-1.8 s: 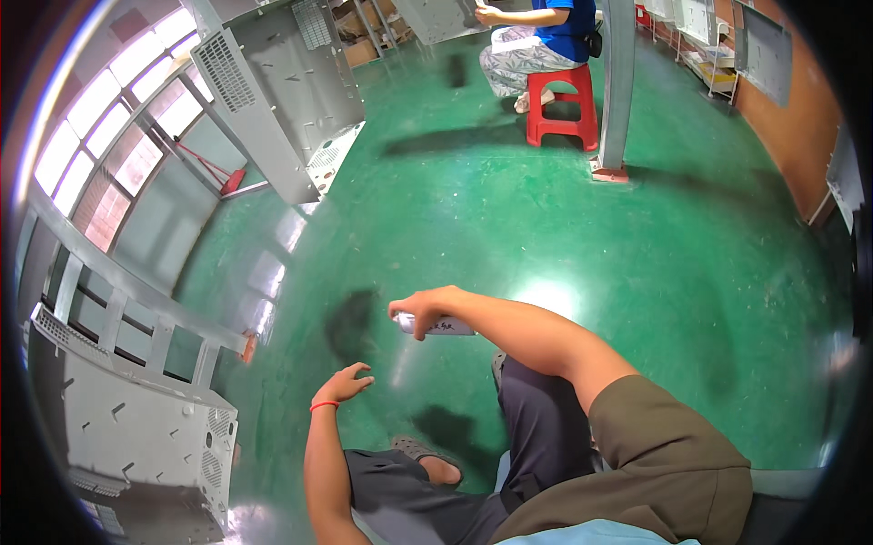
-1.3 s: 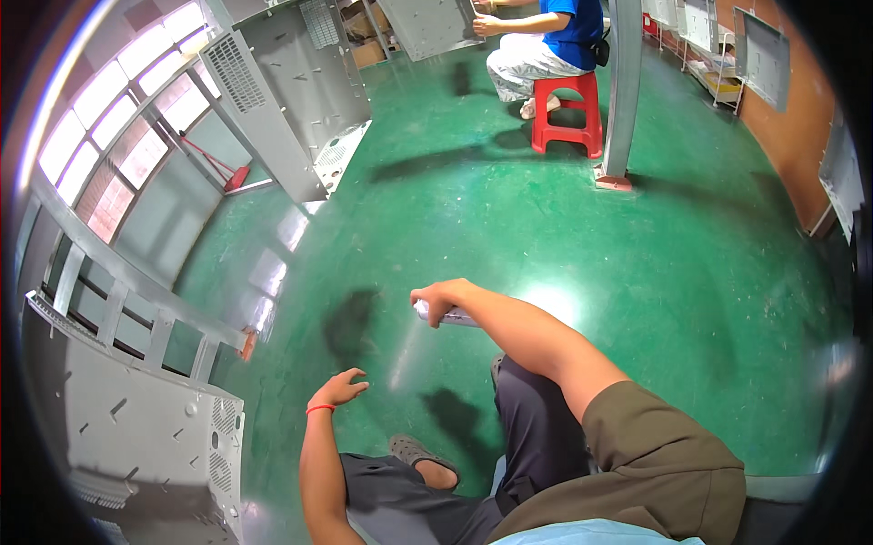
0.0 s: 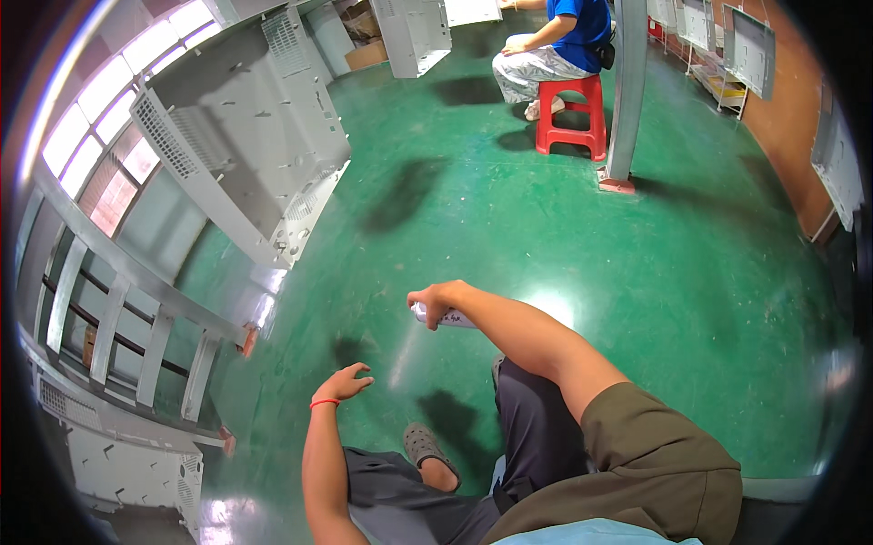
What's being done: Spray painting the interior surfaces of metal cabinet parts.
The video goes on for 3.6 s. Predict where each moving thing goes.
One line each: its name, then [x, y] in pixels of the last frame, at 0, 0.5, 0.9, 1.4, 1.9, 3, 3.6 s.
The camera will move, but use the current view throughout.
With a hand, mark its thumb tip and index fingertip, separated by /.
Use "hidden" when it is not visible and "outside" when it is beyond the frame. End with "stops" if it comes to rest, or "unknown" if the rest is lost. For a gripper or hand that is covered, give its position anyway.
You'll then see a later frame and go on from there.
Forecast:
white aerosol spray paint can: [442, 316] [447, 306] [446, 306] [445, 305] [445, 303] [448, 295] [420, 227]
left hand: [370, 380]/[367, 371] [375, 372]/[370, 363] [373, 372]/[369, 363] [373, 371]/[368, 362] [374, 367]/[369, 358] [374, 362]/[370, 355] [324, 299]/[295, 276]
right hand: [437, 331]/[413, 305] [440, 322]/[416, 297] [439, 322]/[415, 297] [438, 321]/[415, 296] [439, 316]/[415, 293] [434, 306]/[412, 283] [401, 213]/[420, 175]

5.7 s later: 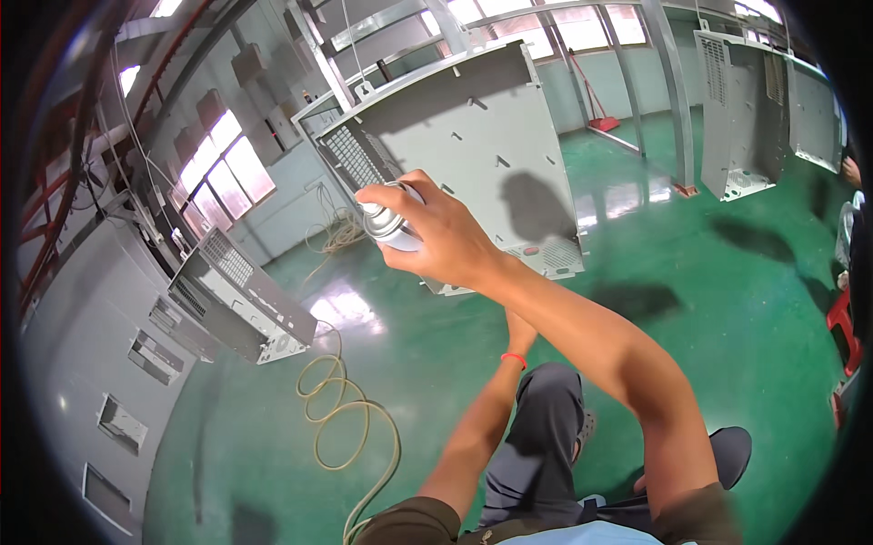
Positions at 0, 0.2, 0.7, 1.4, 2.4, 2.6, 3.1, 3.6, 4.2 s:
white aerosol spray paint can: [397, 222] [380, 209] [372, 205] [662, 342] [733, 365] [734, 366] [745, 369] [754, 365] [762, 359]
left hand: [540, 294]/[521, 275] [547, 303]/[524, 282] [540, 307]/[521, 296] [450, 308]/[435, 286] [625, 347]/[624, 340] [632, 354]/[629, 351] [645, 348]/[641, 348] [657, 346]/[652, 344] [672, 335]/[670, 328]
right hand: [392, 247]/[368, 195] [379, 232]/[351, 184] [370, 232]/[342, 179] [644, 351]/[637, 297] [721, 363]/[722, 328] [722, 368]/[722, 332] [734, 374]/[733, 340] [743, 369]/[741, 336] [753, 362]/[751, 331]

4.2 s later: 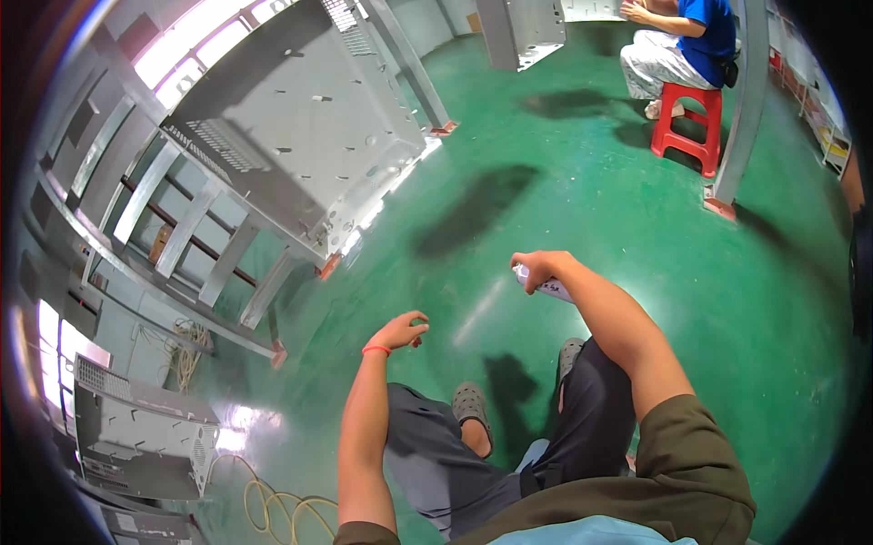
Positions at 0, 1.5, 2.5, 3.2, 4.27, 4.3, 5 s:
white aerosol spray paint can: [543, 283] [366, 63] [274, 150] [492, 145] [580, 194] stops
left hand: [427, 326]/[427, 318] [414, 232]/[383, 207] [410, 228]/[374, 216] [417, 234]/[398, 223] [475, 231]/[471, 229] stops
right hand: [531, 295]/[515, 265] [352, 70]/[349, 20] [258, 179]/[239, 120] [486, 163]/[467, 123] [574, 201]/[556, 183] stops

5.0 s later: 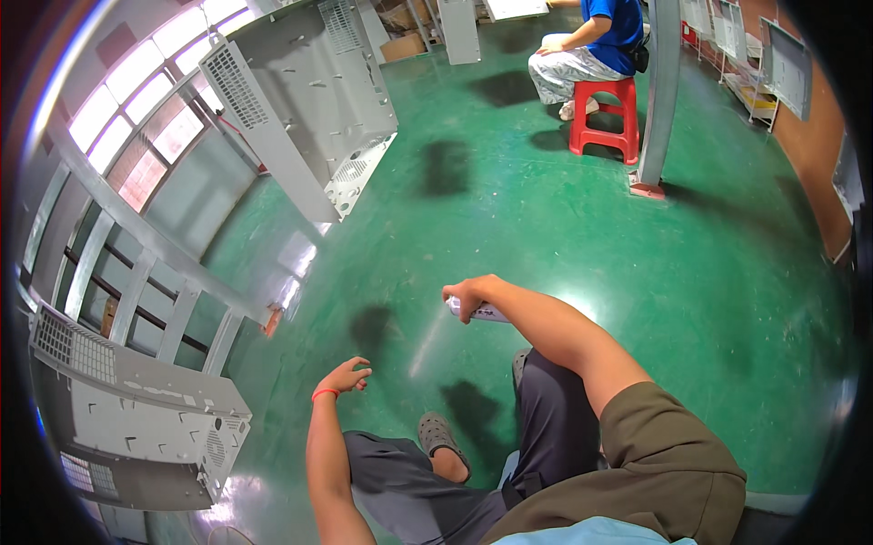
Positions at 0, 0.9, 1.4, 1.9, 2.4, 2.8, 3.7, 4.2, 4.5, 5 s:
white aerosol spray paint can: [477, 309] [483, 298] [485, 288] [488, 281] [496, 274] [501, 268] [337, 91] [334, 50] [340, 42] [309, 103]
left hand: [369, 373]/[368, 367] [379, 359]/[376, 354] [381, 348]/[379, 344] [385, 341]/[382, 337] [391, 303]/[382, 279] [358, 255]/[323, 235] [373, 243]/[336, 226] [376, 250]/[336, 233] [374, 249]/[337, 236] [348, 262]/[326, 257]
right hand: [468, 327]/[446, 300] [476, 312]/[454, 290] [478, 302]/[455, 282] [480, 296]/[458, 275] [491, 284]/[470, 263] [493, 280]/[471, 262] [327, 104]/[323, 59] [316, 64]/[315, 22] [321, 59]/[324, 14] [284, 114]/[279, 52]

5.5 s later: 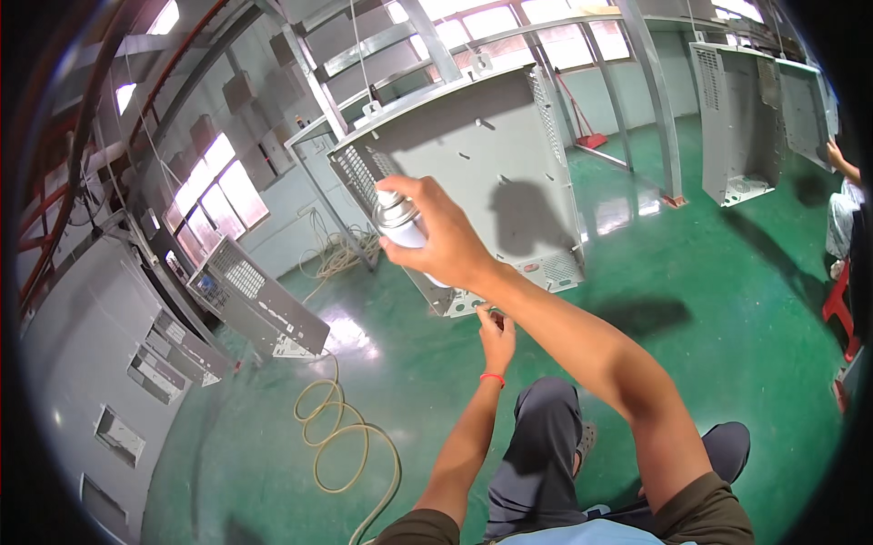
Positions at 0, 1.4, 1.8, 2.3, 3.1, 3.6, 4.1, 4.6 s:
white aerosol spray paint can: [409, 234] [744, 355] [749, 335] [758, 325] [772, 330] [777, 326] [781, 315] [786, 310]
left hand: [505, 314]/[493, 303] [632, 354]/[629, 351] [658, 336]/[655, 331] [667, 327]/[664, 322] [683, 333]/[679, 328] [693, 328]/[688, 324] [698, 318]/[693, 314] [705, 312]/[699, 309]
right hand: [388, 239]/[389, 182] [733, 353]/[733, 328] [740, 335]/[739, 311] [749, 324]/[746, 300] [764, 330]/[761, 305] [770, 326]/[766, 303] [773, 315]/[768, 294] [779, 310]/[774, 290]

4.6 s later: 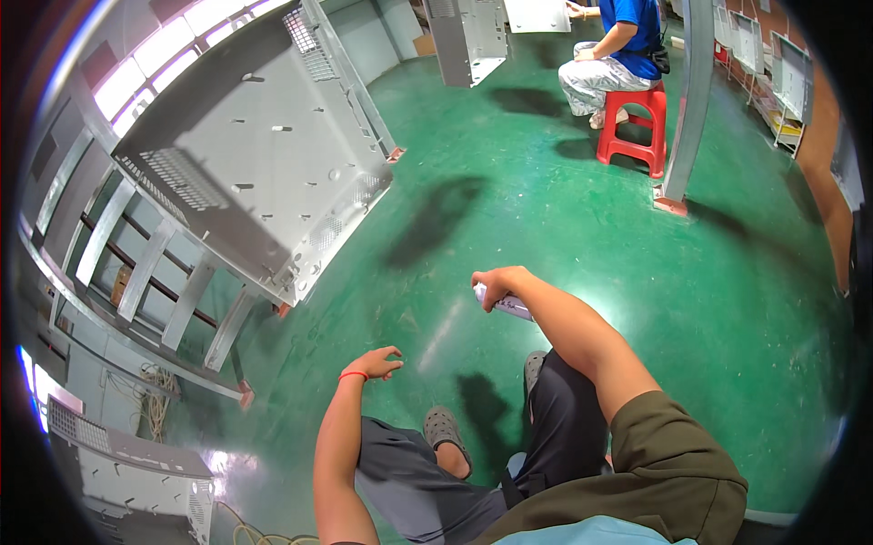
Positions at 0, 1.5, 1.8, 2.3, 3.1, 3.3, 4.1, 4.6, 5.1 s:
white aerosol spray paint can: [503, 301] [298, 146] [280, 92] [246, 132] [116, 345] [114, 372] [500, 249] [542, 233] [541, 228]
left hand: [401, 365]/[398, 358] [371, 287]/[328, 263] [372, 296]/[328, 274] [322, 336]/[291, 324] [306, 355]/[285, 356] [308, 354]/[286, 353] [366, 300]/[356, 290] [407, 308]/[408, 306] [417, 302]/[419, 303]
right hand: [490, 314]/[476, 287] [299, 173]/[279, 124] [267, 108]/[258, 54] [228, 159]/[219, 96] [121, 375]/[75, 322] [127, 397]/[72, 355] [481, 260]/[455, 226] [532, 243]/[518, 218] [531, 238]/[513, 215]

